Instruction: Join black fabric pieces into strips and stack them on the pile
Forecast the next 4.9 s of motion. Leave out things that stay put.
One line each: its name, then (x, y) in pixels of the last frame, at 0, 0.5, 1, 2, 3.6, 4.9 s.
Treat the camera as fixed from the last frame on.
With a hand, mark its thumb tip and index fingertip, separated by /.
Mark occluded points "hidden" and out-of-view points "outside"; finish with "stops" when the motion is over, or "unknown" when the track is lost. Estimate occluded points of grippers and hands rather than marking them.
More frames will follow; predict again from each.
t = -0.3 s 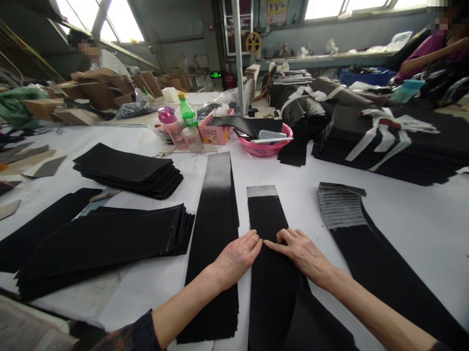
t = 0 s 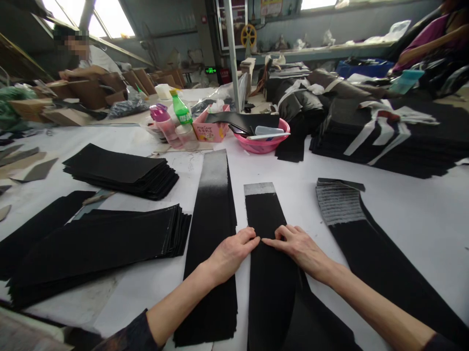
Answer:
joined curved black fabric strip: (284, 300) (285, 302) (289, 310) outside (146, 226) (78, 260)
left hand: (249, 245)/(262, 239) (246, 248)/(258, 241) (246, 248)/(256, 246) (259, 265)/(257, 273) outside/(19, 229) (206, 310)/(218, 319)
right hand: (281, 244)/(264, 241) (281, 244)/(264, 241) (277, 244)/(272, 242) (307, 268)/(304, 275) unknown

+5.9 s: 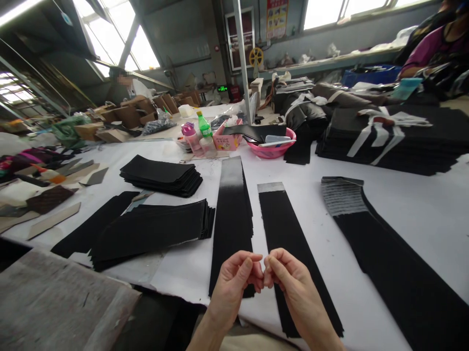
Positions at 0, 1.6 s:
left hand: (250, 260)/(260, 260) (238, 251)/(239, 263)

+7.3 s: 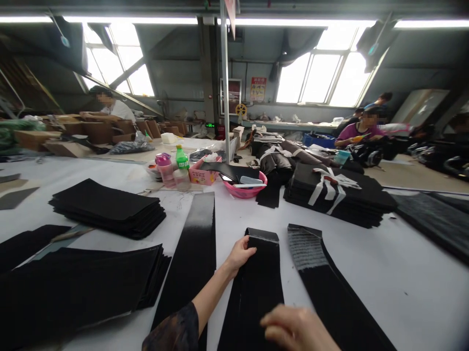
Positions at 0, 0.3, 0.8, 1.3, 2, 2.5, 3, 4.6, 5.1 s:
straight black fabric strip with glued end: (256, 292) (254, 293) (250, 281) (249, 279) (256, 275) (266, 278) hidden outside outside
stack of straight black fabric strips: (256, 295) (256, 301) (256, 298) (256, 295) (259, 284) (264, 271) (256, 255) (258, 261) (258, 261)
left hand: (261, 250)/(261, 240) (259, 253)/(261, 241) (258, 253)/(261, 241) (257, 252)/(261, 244) (257, 256)/(258, 250) (259, 267)/(258, 261) unknown
right hand: (267, 320)/(263, 318) (262, 240)/(258, 235) (260, 238)/(257, 236) (261, 231)/(261, 236) (266, 224)/(264, 225) (262, 221)/(265, 225) (266, 211)/(266, 213) unknown

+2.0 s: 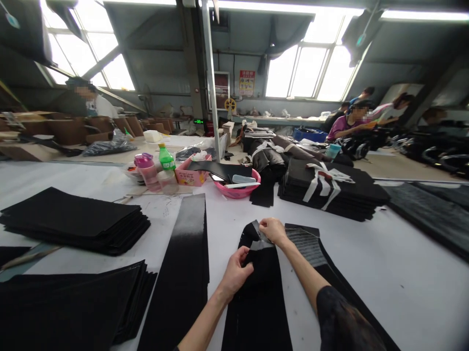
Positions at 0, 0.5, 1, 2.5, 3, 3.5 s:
straight black fabric strip with glued end: (256, 312) (271, 325) hidden outside outside outside
stack of straight black fabric strips: (258, 292) (262, 277) (253, 261) (256, 275) stops
left hand: (255, 265)/(256, 258) (257, 279)/(256, 272) unknown
right hand: (263, 227)/(260, 228) (258, 224)/(262, 227) (261, 212)/(262, 215) unknown

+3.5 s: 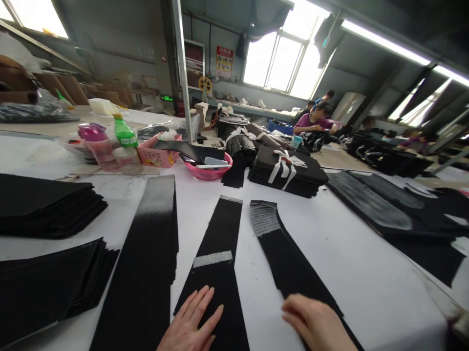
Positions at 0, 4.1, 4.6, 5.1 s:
stack of curved black fabric pieces with glued ends: (293, 268) (318, 280) (300, 269) (297, 290)
right hand: (284, 295)/(283, 301) (307, 221)/(308, 214) (281, 210)/(281, 205) (266, 228)/(258, 227)

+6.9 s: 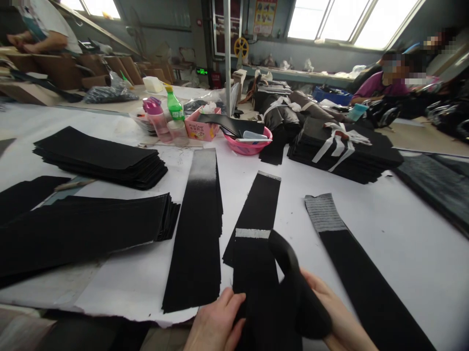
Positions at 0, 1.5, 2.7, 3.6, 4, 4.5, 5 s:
curved black fabric piece: (297, 292) (267, 302) (259, 284) (258, 278) stops
right hand: (296, 276)/(286, 276) (278, 253)/(273, 259) (272, 240)/(277, 250) (271, 237)/(275, 248) stops

